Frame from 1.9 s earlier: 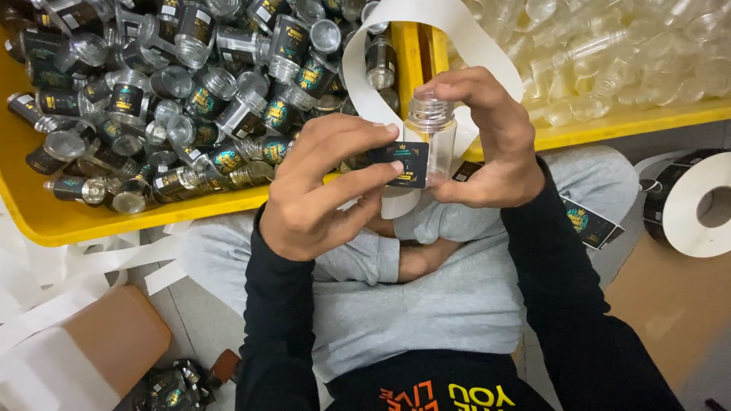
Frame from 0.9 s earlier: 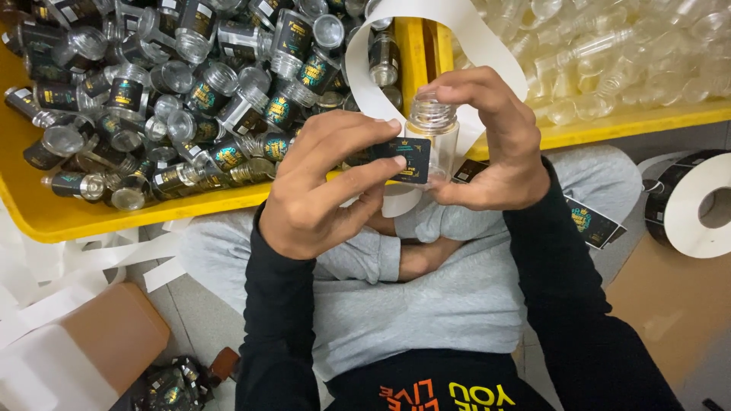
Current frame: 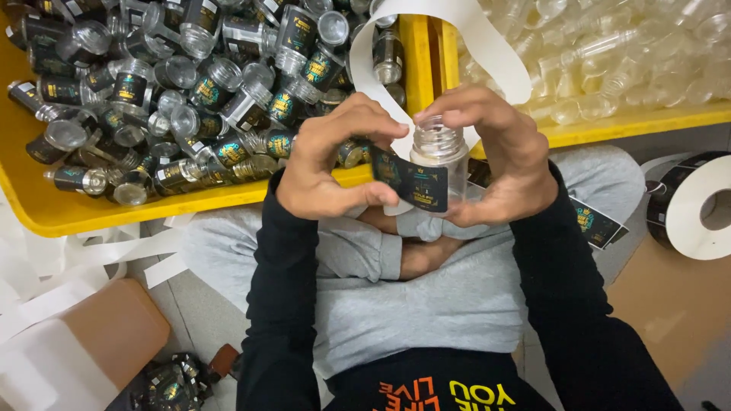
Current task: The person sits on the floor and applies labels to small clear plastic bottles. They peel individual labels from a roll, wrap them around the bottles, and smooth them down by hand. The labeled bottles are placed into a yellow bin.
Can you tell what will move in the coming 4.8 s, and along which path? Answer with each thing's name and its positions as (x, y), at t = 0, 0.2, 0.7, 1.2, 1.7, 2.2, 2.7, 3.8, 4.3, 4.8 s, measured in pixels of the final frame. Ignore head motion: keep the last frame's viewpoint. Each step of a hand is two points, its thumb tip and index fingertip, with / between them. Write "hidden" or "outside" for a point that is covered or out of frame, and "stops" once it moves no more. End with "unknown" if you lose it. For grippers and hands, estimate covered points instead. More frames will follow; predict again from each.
small clear plastic bottle: (440, 162) (442, 163) (439, 176) (436, 177) (444, 148) (447, 152) (442, 169) (437, 182) (450, 171) (433, 130)
black printed label: (402, 180) (398, 177) (403, 183) (409, 184) (406, 154) (411, 159) (421, 183) (434, 202) (446, 194) (428, 146)
left hand: (401, 203)/(402, 135) (390, 189)/(389, 136) (398, 182)/(377, 145) (401, 182)/(374, 145) (410, 167)/(377, 134) (415, 170)/(381, 138) (417, 194)/(384, 147) (405, 168)/(396, 167) (414, 172)/(391, 167) (415, 147)/(397, 152)
right hand: (437, 207)/(448, 122) (442, 209)/(455, 118) (438, 219)/(448, 141) (423, 214)/(445, 136) (420, 170)/(442, 123) (428, 167)/(451, 127) (422, 193)/(450, 155) (418, 220)/(445, 157) (430, 227)/(455, 146) (418, 148)/(440, 118)

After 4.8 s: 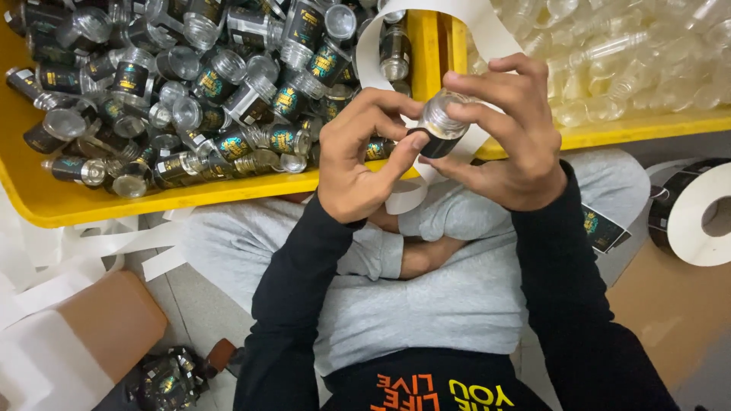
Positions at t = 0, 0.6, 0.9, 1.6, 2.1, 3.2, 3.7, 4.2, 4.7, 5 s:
small clear plastic bottle: (440, 126) (430, 176) (427, 185) (425, 167) (428, 154) (422, 153) (424, 154) (419, 158) (423, 162) (426, 160)
black printed label: (434, 142) (428, 195) (425, 202) (427, 181) (430, 168) (423, 165) (426, 165) (422, 172) (425, 172) (428, 169)
left hand: (422, 142)/(403, 147) (408, 198)/(415, 118) (402, 200)/(418, 134) (416, 177)/(422, 123) (414, 157)/(422, 110) (436, 203)/(420, 114) (433, 170)/(423, 110) (426, 181)/(417, 118) (427, 168)/(428, 122) (439, 177)/(428, 131)
right hand: (423, 143)/(448, 113) (419, 218)/(436, 161) (422, 230)/(431, 166) (427, 218)/(425, 137) (417, 219)/(426, 107) (411, 203)/(412, 123) (413, 193)/(414, 120) (409, 207)/(415, 116) (422, 193)/(416, 128) (434, 196)/(419, 133)

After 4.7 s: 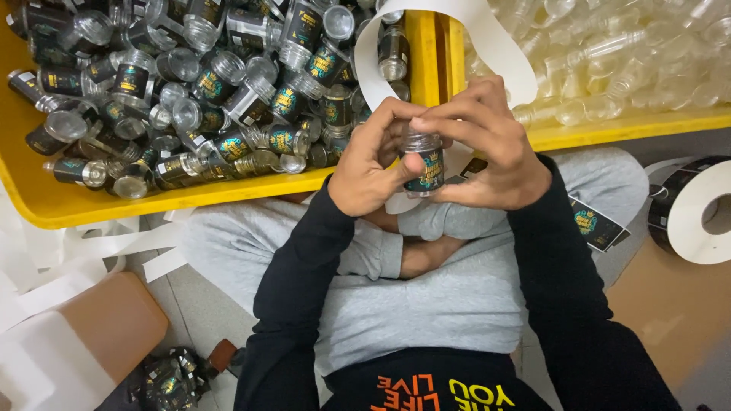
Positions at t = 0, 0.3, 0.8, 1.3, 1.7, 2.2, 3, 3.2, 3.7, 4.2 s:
left hand: (427, 167)/(428, 122) (439, 176)/(427, 130) (432, 157)/(418, 120) (432, 194)/(415, 119) (436, 188)/(412, 122) (420, 167)/(412, 116) (435, 195)/(407, 126) (421, 153)/(410, 126) (435, 194)/(405, 133) (434, 194)/(409, 130)
right hand: (422, 192)/(416, 127) (434, 195)/(419, 132) (430, 190)/(418, 119) (435, 192)/(450, 114) (427, 195)/(442, 119) (427, 183)/(445, 105) (422, 192)/(435, 118) (425, 188)/(434, 119) (418, 192)/(431, 132) (419, 188)/(431, 132)

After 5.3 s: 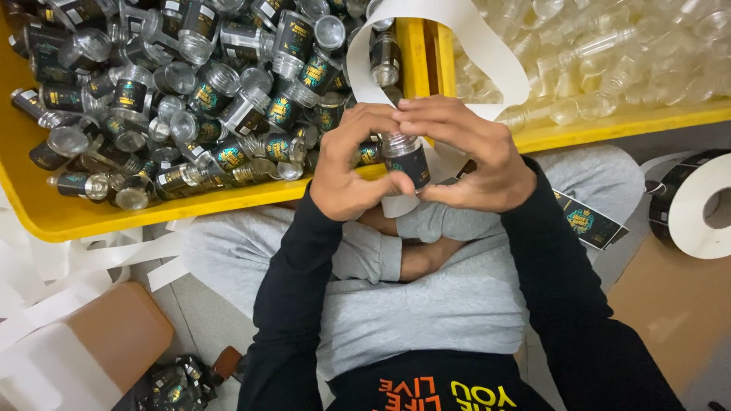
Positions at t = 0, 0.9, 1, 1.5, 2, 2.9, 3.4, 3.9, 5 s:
small clear plastic bottle: (405, 162) (404, 162) (405, 157) (402, 159) (407, 158) (348, 131) hidden hidden hidden
black printed label: (409, 170) (407, 171) (407, 166) (403, 164) (409, 168) (353, 137) hidden hidden hidden
long label backing strip: (457, 168) (457, 168) (457, 168) (457, 168) (457, 168) (457, 168) (457, 168) (479, 166) outside
black printed label: hidden hidden hidden hidden hidden hidden (501, 188) (514, 181) (539, 391)
left hand: (421, 192)/(402, 137) (417, 165)/(404, 137) (431, 196)/(407, 131) (428, 187)/(407, 131) (416, 151)/(410, 129) (373, 130)/(361, 115) (275, 81)/(239, 47) (429, 198)/(418, 167) outside
right hand: (414, 192)/(402, 128) (416, 197)/(399, 128) (405, 191)/(400, 123) (400, 205)/(396, 129) (403, 184)/(403, 129) (392, 192)/(408, 104) (504, 197)/(554, 145) (534, 214)/(562, 191) outside

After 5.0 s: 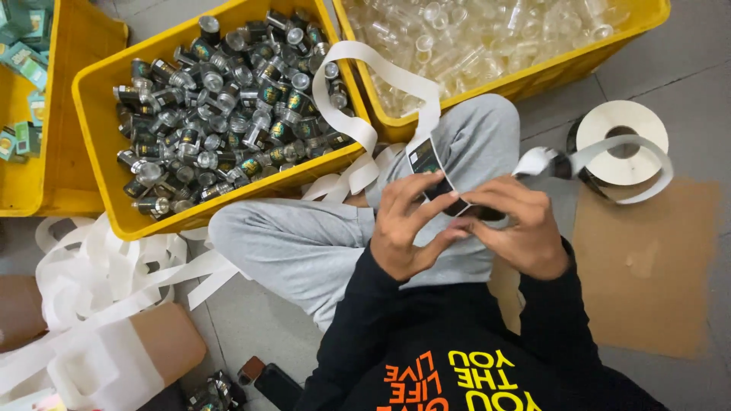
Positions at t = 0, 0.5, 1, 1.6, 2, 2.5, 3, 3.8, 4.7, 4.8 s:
long label backing strip: (455, 203) (432, 202) (426, 199) (421, 195) (420, 194) (427, 185) (447, 168) (462, 148) (441, 160) (441, 160)
black printed label: (427, 167) (420, 208) (418, 213) (414, 209) (415, 205) (410, 203) (390, 195) (399, 196) (414, 216) (413, 216)
left hand: (466, 230)/(459, 192) (437, 224)/(424, 191) (435, 224)/(422, 198) (427, 221)/(417, 192) (417, 211)/(416, 191) (400, 205)/(405, 197) (370, 199)/(375, 192) (387, 198)/(390, 192) (428, 235)/(413, 190) (427, 234)/(412, 189)
right hand: (456, 218)/(459, 200) (438, 215)/(430, 200) (427, 209)/(431, 182) (424, 201)/(438, 181) (423, 198)/(438, 180) (433, 187)/(448, 171) (466, 164)/(480, 151) (418, 225)/(430, 169) (416, 239)/(414, 210) (414, 242)/(411, 210)

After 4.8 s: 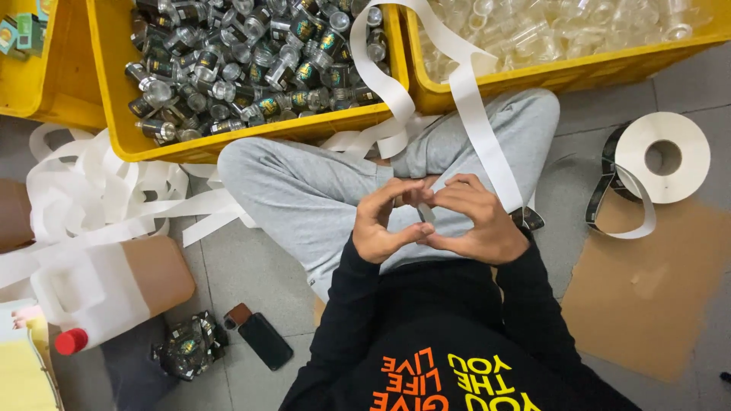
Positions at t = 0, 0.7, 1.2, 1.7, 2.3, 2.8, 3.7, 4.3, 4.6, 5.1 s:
black printed label: (424, 209) (396, 201) (386, 199) (373, 194) (403, 205) (396, 216) (393, 221) (401, 211) stops
small clear plastic bottle: hidden hidden hidden (460, 42) (430, 159) (432, 181) (437, 188) (433, 197) (435, 198) (428, 202)
left hand: (438, 229)/(426, 180) (403, 219)/(394, 177) (395, 216)/(384, 177) (385, 215)/(361, 166) (421, 227)/(396, 180) (410, 236)/(385, 179) (405, 242)/(378, 179) (409, 226)/(397, 199) (406, 220)/(403, 200) (399, 226)/(400, 206)
right hand: (422, 237)/(422, 202) (444, 57)/(443, 48) (435, 79)/(441, 68) (475, 55)/(482, 30) (426, 199)/(435, 166) (427, 205)/(442, 138) (417, 228)/(430, 144) (424, 226)/(432, 149) (424, 230)/(433, 155) (418, 235)/(421, 159)

